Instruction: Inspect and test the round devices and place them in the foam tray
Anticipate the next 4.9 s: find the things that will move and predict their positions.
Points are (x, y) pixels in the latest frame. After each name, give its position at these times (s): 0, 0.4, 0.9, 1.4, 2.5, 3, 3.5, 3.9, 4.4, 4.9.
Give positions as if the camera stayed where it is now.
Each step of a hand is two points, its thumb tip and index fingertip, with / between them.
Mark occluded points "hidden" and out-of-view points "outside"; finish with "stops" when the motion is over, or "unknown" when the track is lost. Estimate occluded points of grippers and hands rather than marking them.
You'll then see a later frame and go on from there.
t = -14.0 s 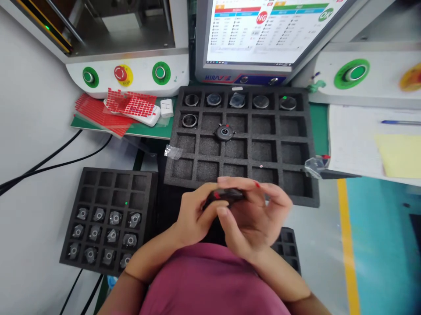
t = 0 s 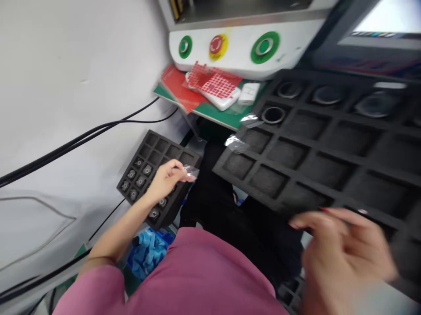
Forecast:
black round smartwatch body: hidden (212, 181) (212, 181) (212, 181) hidden (160, 179) (185, 163) (284, 189) (286, 189) (290, 189)
clear protective film: (191, 173) (300, 207) (322, 218) (320, 218) hidden hidden hidden outside stops
left hand: (188, 170)/(182, 173) (348, 216)/(316, 212) (371, 235)/(359, 207) (368, 214)/(358, 217) (190, 171)/(191, 171) (159, 182)/(160, 175) (187, 164)/(185, 162) (266, 196)/(298, 183) (275, 211)/(310, 180) (279, 210)/(315, 181)
right hand: (300, 208)/(317, 208) (353, 224)/(418, 223) (391, 248)/outside (378, 240)/outside unknown

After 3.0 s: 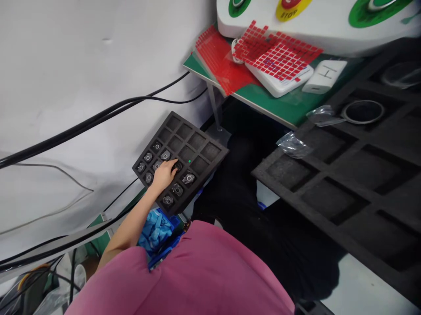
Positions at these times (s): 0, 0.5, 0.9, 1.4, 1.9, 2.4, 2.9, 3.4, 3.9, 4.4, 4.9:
black round smartwatch body: (177, 166) (221, 157) outside outside outside outside outside outside outside outside outside
left hand: (176, 169)/(177, 162) (221, 158)/(216, 154) (373, 232)/outside (392, 260)/outside (404, 263)/outside (393, 261)/outside (378, 219)/outside (404, 266)/outside (418, 286)/outside outside outside

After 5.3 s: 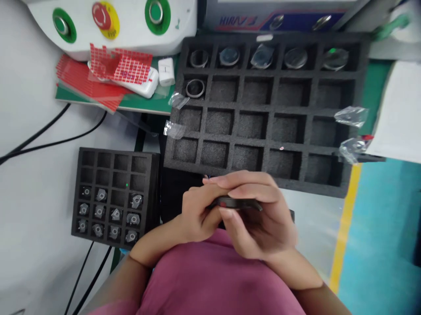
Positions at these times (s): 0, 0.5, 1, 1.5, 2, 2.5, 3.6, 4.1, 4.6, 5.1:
black round smartwatch body: (235, 203) (249, 103) (234, 108) (234, 108) (234, 108) hidden hidden hidden hidden hidden
clear sheet of red stickers: (120, 66) (120, 66) (120, 66) (125, 79) (117, 75) (87, 47) (117, 109) (138, 38) (0, 5) (110, 108)
left hand: (230, 206)/(249, 193) (253, 113)/(248, 115) (204, 93)/(200, 88) (90, 75)/(87, 83) (72, 72)/(67, 75) (46, 66)/(85, 90) (115, 142)/(131, 156) (120, 123)/(130, 116) unknown
right hand: (220, 212)/(229, 201) (309, 167)/(335, 148) (274, 140)/(282, 132) (181, 110)/(187, 114) (155, 68)/(168, 64) (65, 63)/(112, 86) unknown

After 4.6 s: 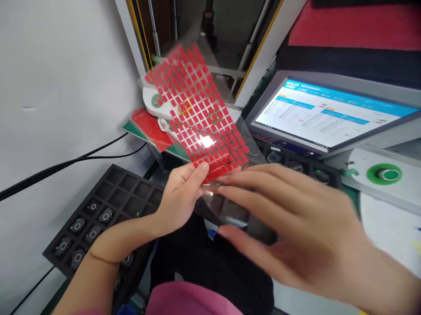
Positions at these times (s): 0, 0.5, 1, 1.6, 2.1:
clear sheet of red stickers: (201, 123) (219, 172) (216, 175) (213, 174) (213, 173)
left hand: (219, 159)/(219, 176) (225, 168)/(227, 183) (224, 170)/(232, 175) (236, 184)/(238, 175) (233, 181)/(240, 169)
right hand: (221, 214)/(219, 194) (253, 175)/(241, 174) (246, 190)/(239, 186) (248, 191)/(242, 187) (248, 197)/(243, 189)

